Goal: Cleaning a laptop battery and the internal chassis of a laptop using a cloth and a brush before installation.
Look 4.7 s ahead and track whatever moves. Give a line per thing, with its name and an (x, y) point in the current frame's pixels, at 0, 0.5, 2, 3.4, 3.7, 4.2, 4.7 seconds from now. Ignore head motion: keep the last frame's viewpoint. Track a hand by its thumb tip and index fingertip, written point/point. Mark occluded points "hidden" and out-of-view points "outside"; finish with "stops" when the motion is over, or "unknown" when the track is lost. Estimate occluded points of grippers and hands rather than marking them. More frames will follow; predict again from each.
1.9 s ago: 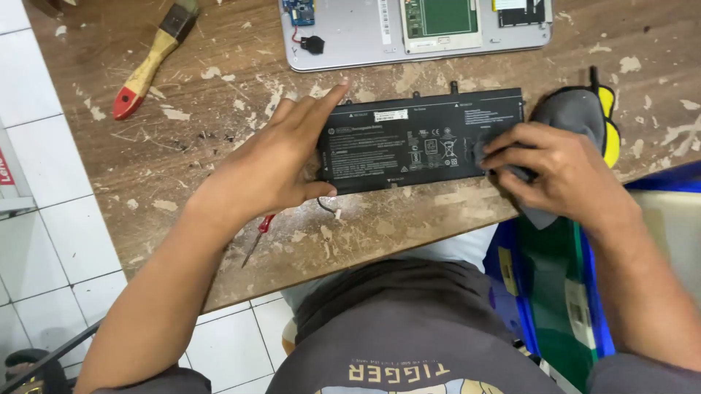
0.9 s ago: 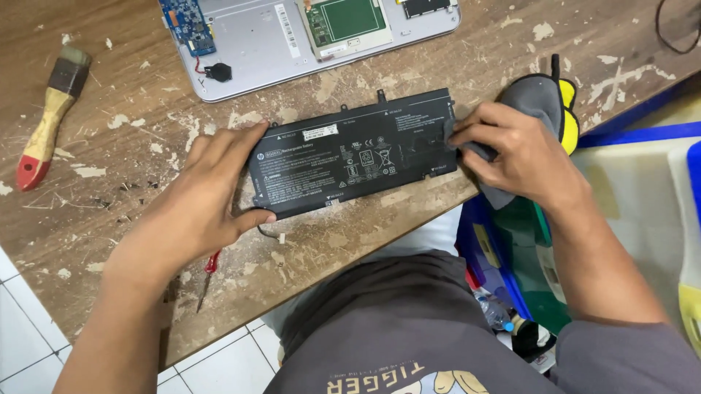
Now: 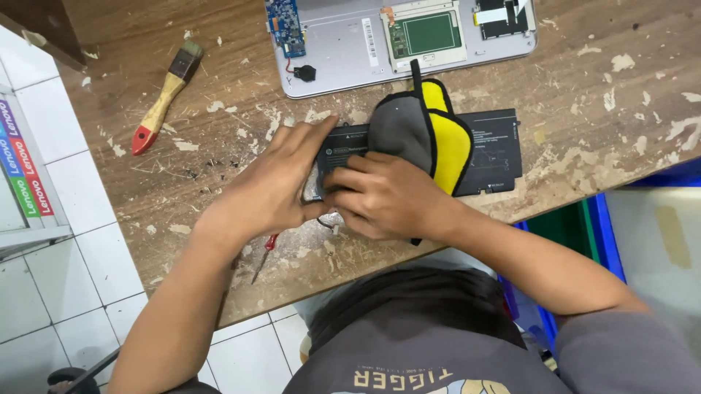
gray and yellow cloth: (419, 140) (542, 156) (411, 140) (597, 158) (591, 175) (539, 134) (431, 137)
left hand: (329, 219)/(335, 120) (330, 217)/(339, 124) (325, 227)/(336, 123) (330, 223)/(334, 124) (331, 219)/(339, 131) (332, 220)/(339, 119) (334, 222)/(330, 101)
right hand: (337, 208)/(341, 203) (459, 200)/(459, 200) (326, 194)/(325, 191) (509, 140)/(505, 134) (507, 186)/(502, 181) (450, 110)/(445, 112) (331, 161)/(340, 137)

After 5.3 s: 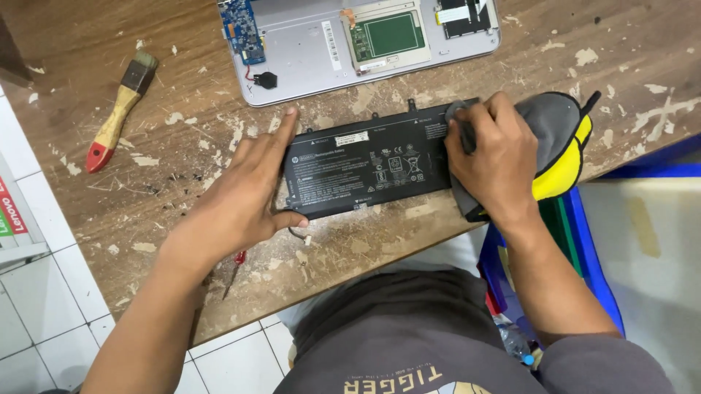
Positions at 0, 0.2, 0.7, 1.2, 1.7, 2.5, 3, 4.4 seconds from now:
gray and yellow cloth: (539, 148) (499, 141) (367, 142) (502, 125) (503, 110) (427, 117) (533, 140) (571, 149)
left hand: (308, 229)/(295, 110) (309, 230)/(297, 112) (299, 229)/(300, 122) (304, 230)/(301, 133) (305, 231)/(303, 130) (299, 236)/(283, 107) (303, 231)/(294, 121) (308, 241)/(305, 132)
right hand: (455, 121)/(464, 116) (408, 130)/(422, 132) (293, 215)/(307, 207) (424, 167)/(428, 163) (424, 121)/(427, 114) (328, 137)/(334, 130) (452, 125)/(461, 122) (499, 138)/(496, 135)

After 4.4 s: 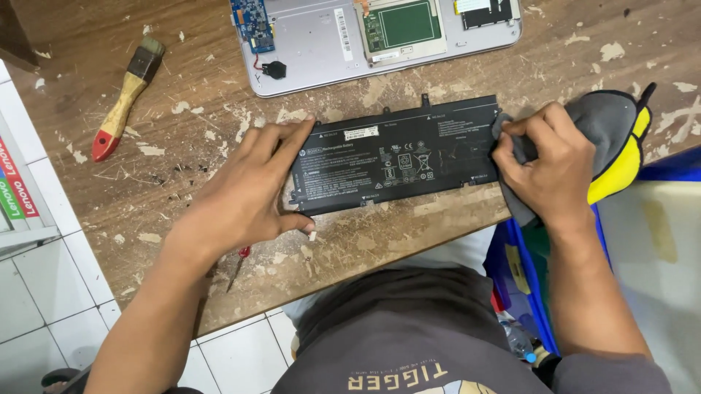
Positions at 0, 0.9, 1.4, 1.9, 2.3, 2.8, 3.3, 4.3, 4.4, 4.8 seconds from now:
black laptop battery: (395, 154) (395, 88) (393, 157) (395, 161) (389, 162) (390, 161) (385, 166) (396, 161) (396, 161) (385, 164)
gray and yellow cloth: (589, 148) (595, 149) (596, 152) (593, 149) (554, 142) (537, 148) (457, 131) (376, 166) (375, 166) (469, 152)
left hand: (312, 235)/(311, 123) (269, 137)/(288, 131) (293, 136)/(302, 124) (333, 194)/(316, 130) (321, 215)/(318, 133) (320, 214)/(316, 134) (320, 214)/(315, 131) (315, 170)/(316, 132) (314, 171)/(317, 131) (317, 176)/(315, 130)
right hand: (513, 134)/(510, 131) (564, 113)/(568, 117) (558, 116)/(562, 119) (525, 115)/(528, 117) (475, 124)/(474, 125) (457, 125)/(453, 127) (366, 137)/(369, 141) (301, 211)/(296, 219) (303, 216)/(300, 222) (395, 194)/(397, 200)

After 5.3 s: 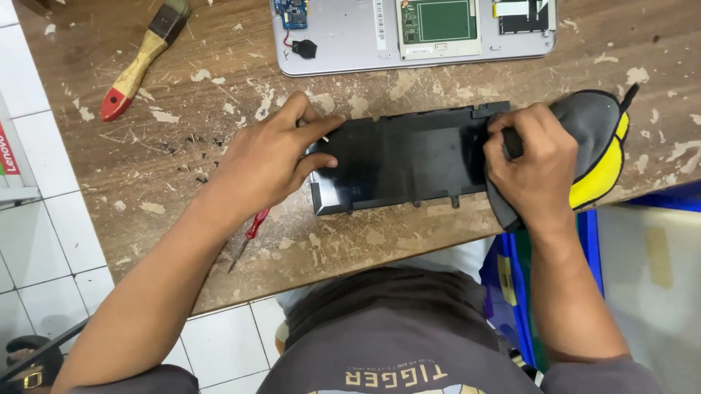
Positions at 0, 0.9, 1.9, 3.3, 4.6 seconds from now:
gray and yellow cloth: (574, 153) (577, 164) (569, 159) (582, 154) (535, 158)
right hand: (506, 131)/(496, 133) (510, 134)/(506, 129) (497, 124)/(503, 109) (514, 117)/(508, 116) (459, 114)/(466, 114)

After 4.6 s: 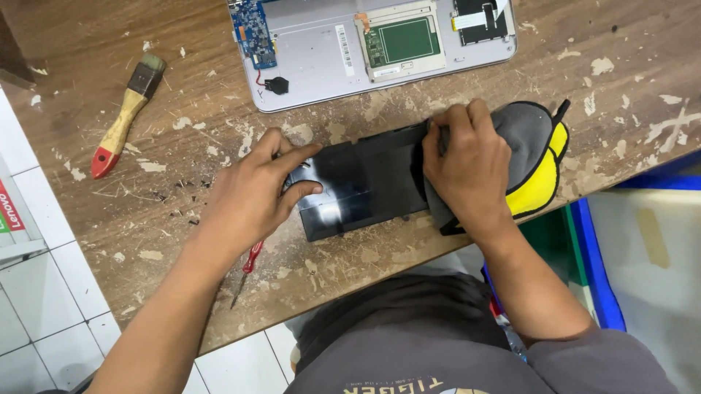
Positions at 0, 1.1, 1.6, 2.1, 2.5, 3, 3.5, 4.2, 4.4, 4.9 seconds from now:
black laptop battery: (389, 177) (388, 171) (390, 176) (394, 173) (397, 173) (399, 171) (396, 173) (400, 173) stops
gray and yellow cloth: (515, 160) (470, 167) (466, 149) (467, 151) (476, 162) (549, 155) (562, 149) (558, 138) stops
left hand: (322, 191)/(318, 146) (322, 189)/(317, 146) (322, 192)/(318, 147) (322, 191)/(318, 146) (319, 191)/(320, 153) (334, 190)/(333, 150) (375, 174)/(371, 133) (373, 170)/(370, 151) (378, 168)/(373, 142) (381, 167)/(374, 142)
right hand: (437, 126)/(443, 125) (380, 189)/(380, 191) (381, 173)/(391, 183) (376, 177)/(398, 194) (390, 199)/(407, 216) (468, 138)/(484, 155) (477, 123)/(493, 129) (463, 123)/(429, 126) (458, 123)/(430, 129) (453, 120)/(439, 134)

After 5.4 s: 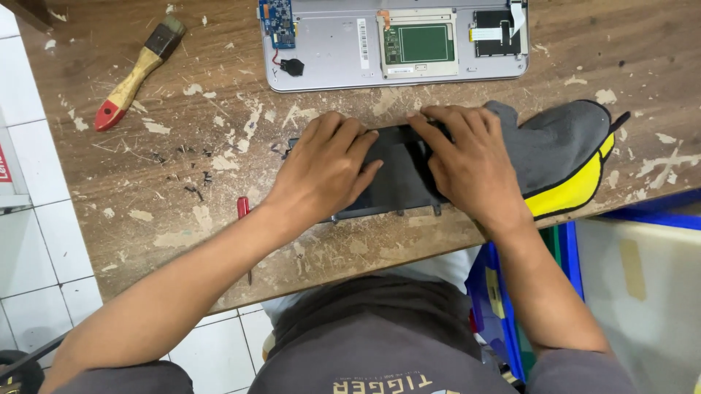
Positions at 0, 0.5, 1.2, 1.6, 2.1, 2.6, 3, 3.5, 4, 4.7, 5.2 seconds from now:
left hand: (378, 166)/(371, 139) (378, 166)/(371, 137) (377, 164)/(370, 139) (377, 163)/(374, 136) (378, 163)/(374, 132) (379, 162)/(381, 138) (381, 165)/(377, 139) (380, 165)/(373, 140) (380, 163)/(374, 138) (371, 159)/(398, 125) (375, 167)/(413, 126)
right hand: (440, 145)/(410, 122) (425, 147)/(400, 134) (429, 146)/(408, 119) (423, 146)/(408, 132) (421, 148)/(405, 135) (428, 144)/(413, 129) (423, 145)/(417, 129) (423, 144)/(420, 121) (424, 140)/(418, 133) (439, 133)/(432, 127) (437, 133)/(430, 127)

